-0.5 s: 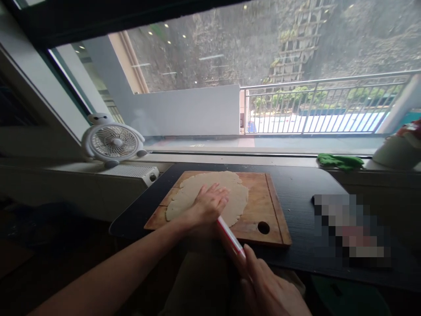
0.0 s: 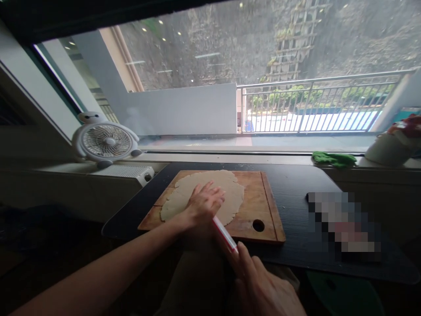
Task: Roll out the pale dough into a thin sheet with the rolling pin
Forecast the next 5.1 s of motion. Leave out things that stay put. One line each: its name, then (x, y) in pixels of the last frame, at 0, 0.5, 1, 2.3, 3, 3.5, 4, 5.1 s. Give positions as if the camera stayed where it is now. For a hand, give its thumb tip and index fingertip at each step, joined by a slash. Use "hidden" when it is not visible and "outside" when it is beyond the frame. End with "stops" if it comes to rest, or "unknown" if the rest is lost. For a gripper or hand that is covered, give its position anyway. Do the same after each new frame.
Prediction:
wooden rolling pin with red label: (225, 237) (222, 236) (225, 233) hidden (248, 226) (246, 223) stops
pale dough sheet: (203, 197) (203, 197) (203, 197) (199, 206) (203, 197) stops
left hand: (225, 198)/(228, 193) (222, 198)/(224, 188) (225, 193)/(227, 185) (217, 171)/(211, 175) (248, 185)/(247, 179) (247, 181)/(244, 174) (245, 181)/(242, 174) (245, 178)/(240, 172)

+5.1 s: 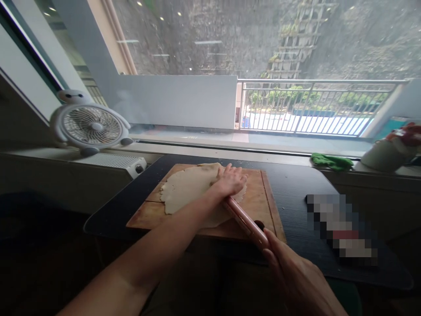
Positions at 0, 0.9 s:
wooden rolling pin with red label: (246, 221) (262, 215)
left hand: (245, 176)/(239, 170) (228, 220)/(226, 205)
right hand: (269, 254)/(262, 231) (284, 247)/(273, 226)

